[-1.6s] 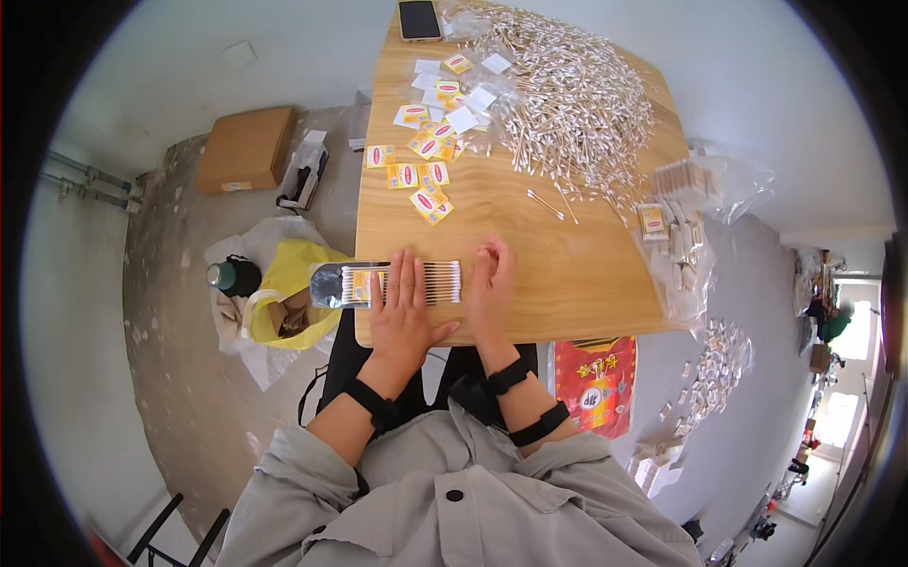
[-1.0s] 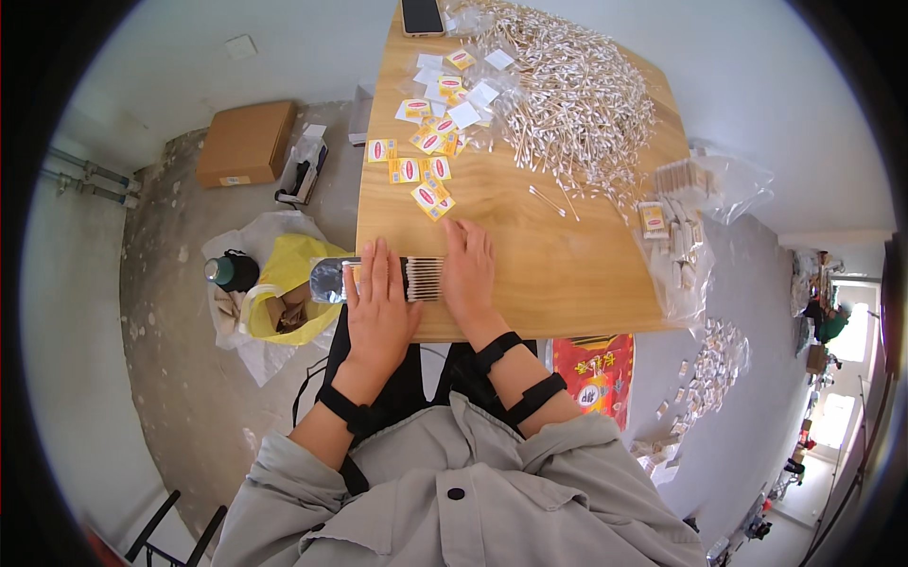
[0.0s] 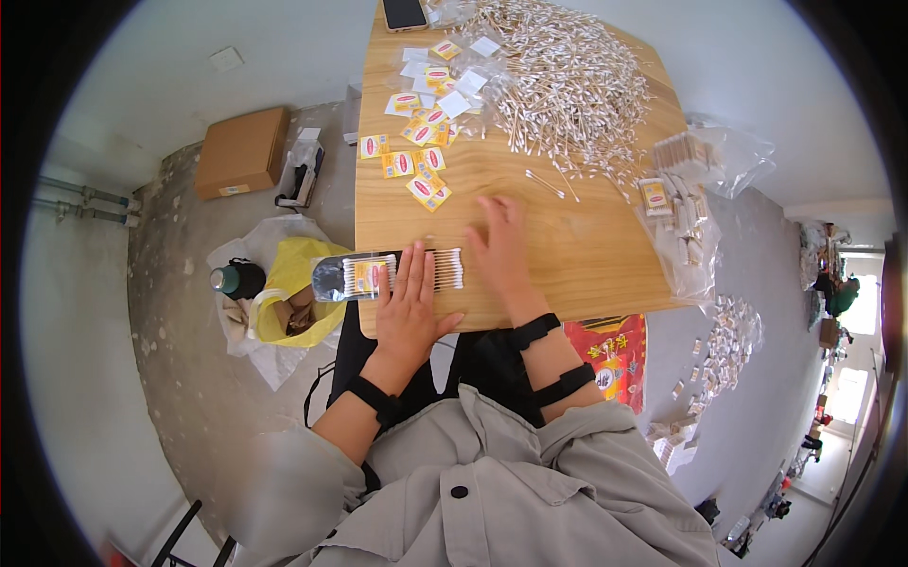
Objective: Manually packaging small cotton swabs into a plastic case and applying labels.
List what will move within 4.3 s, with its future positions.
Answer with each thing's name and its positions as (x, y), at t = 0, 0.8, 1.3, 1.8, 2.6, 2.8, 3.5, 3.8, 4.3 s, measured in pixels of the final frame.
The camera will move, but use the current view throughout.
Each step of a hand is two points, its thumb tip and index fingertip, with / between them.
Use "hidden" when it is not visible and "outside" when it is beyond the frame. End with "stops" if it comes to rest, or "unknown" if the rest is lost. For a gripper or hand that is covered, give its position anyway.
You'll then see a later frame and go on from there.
bunch of cotton swabs: (436, 269) (432, 269) (428, 270) (423, 271) (424, 271) (425, 271) (413, 273) (404, 273) (398, 275)
right hand: (466, 234)/(478, 202) (451, 236)/(453, 209) (447, 234)/(448, 208) (446, 234)/(447, 209) (454, 233)/(450, 207) (454, 234)/(451, 206) (437, 234)/(436, 207) (425, 235)/(425, 206) (417, 241)/(420, 210)

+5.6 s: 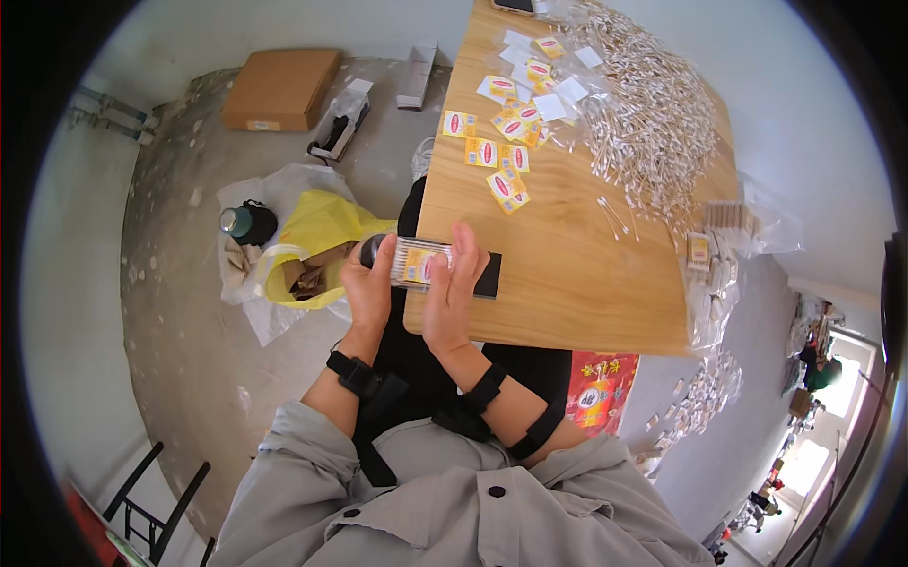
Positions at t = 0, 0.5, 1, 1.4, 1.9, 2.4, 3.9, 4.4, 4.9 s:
left hand: (391, 238)/(391, 243) (333, 237)/(325, 229) (552, 300)/(569, 251) stops
right hand: (441, 256)/(464, 225) (569, 240)/(597, 223) (565, 262)/(570, 250) (618, 229)/(627, 222) (619, 204)/(632, 196) (602, 265)/(607, 256) (582, 252)/(583, 248) (586, 245)/(585, 242) (589, 252)/(584, 242)

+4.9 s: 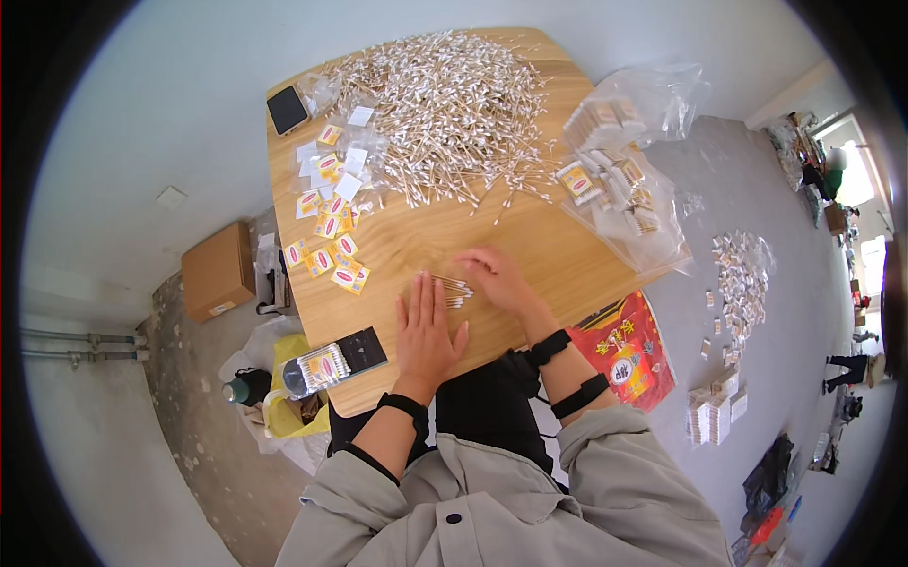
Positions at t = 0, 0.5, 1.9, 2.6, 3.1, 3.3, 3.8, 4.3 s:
bunch of cotton swabs: (451, 292) (446, 300) (446, 309) (448, 310) (449, 310) (450, 308) (448, 307) (440, 306)
left hand: (465, 325)/(437, 282) (461, 328)/(430, 283) (463, 344)/(433, 302) unknown
right hand: (462, 268)/(452, 264) (456, 284)/(444, 278) (498, 229)/(494, 223) (475, 227)/(478, 215) (440, 283)/(432, 272) (456, 251)/(451, 245) (438, 262)/(440, 259) (474, 260)/(467, 251)

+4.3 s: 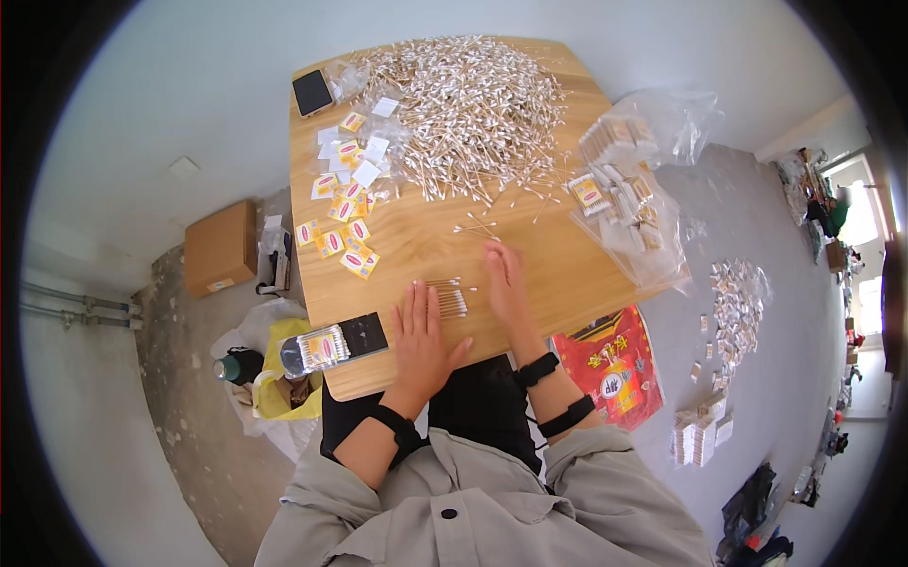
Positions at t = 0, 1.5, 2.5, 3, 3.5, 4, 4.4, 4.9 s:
bunch of cotton swabs: (447, 299) (429, 303) (390, 327) (389, 329) (390, 328) (378, 330) stops
left hand: (467, 338)/(432, 288) (445, 339)/(393, 288) (415, 366)/(367, 315) (421, 362)/(373, 313) unknown
right hand: (484, 257)/(478, 249) (459, 270)/(444, 252) (402, 290)/(389, 281) (397, 296)/(389, 270) (401, 291)/(399, 259) (396, 288)/(390, 262) stops

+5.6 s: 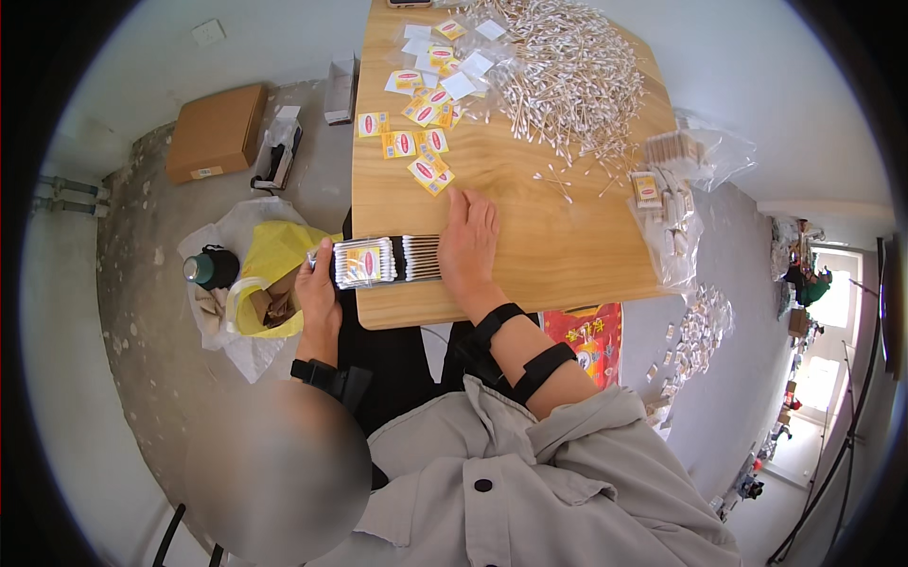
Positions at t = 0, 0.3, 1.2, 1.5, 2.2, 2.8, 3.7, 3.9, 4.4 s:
bunch of cotton swabs: (422, 257) (423, 257) (420, 257) (420, 256) (400, 260) (398, 260) hidden hidden hidden
left hand: (323, 242)/(331, 243) (323, 241)/(295, 226) (345, 246)/(309, 224) (324, 240)/(332, 244) (323, 243)/(333, 248) (316, 243)/(326, 251) (326, 244)/(336, 249) (327, 244)/(335, 247) (282, 259)/(276, 252)

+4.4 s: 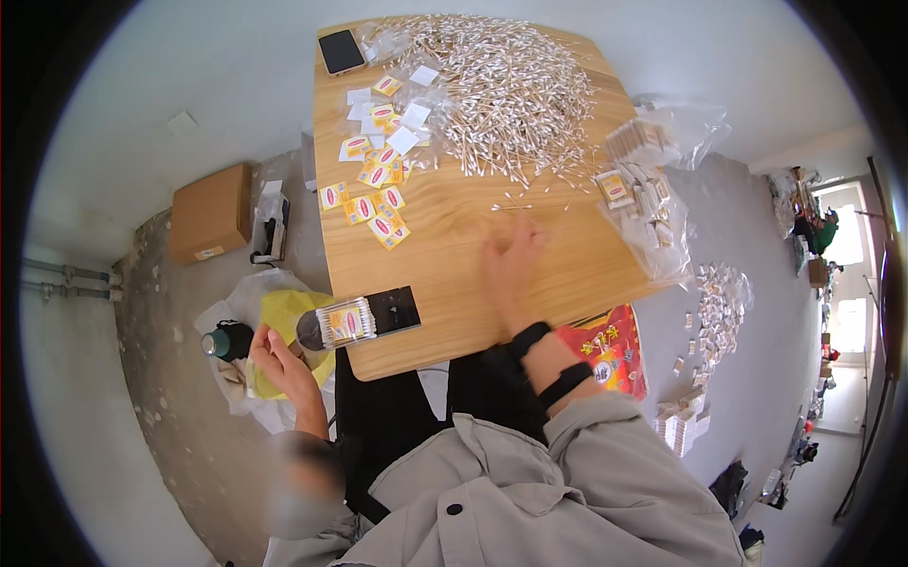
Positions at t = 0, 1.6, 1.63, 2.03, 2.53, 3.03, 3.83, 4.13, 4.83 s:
right hand: (487, 239)/(511, 213) (499, 230)/(501, 222) (500, 226)/(503, 218) (480, 243)/(481, 234) (519, 194)/(525, 185) (498, 236)/(501, 223) (514, 243)/(511, 237) (564, 209)/(578, 201) (493, 246)/(490, 240)

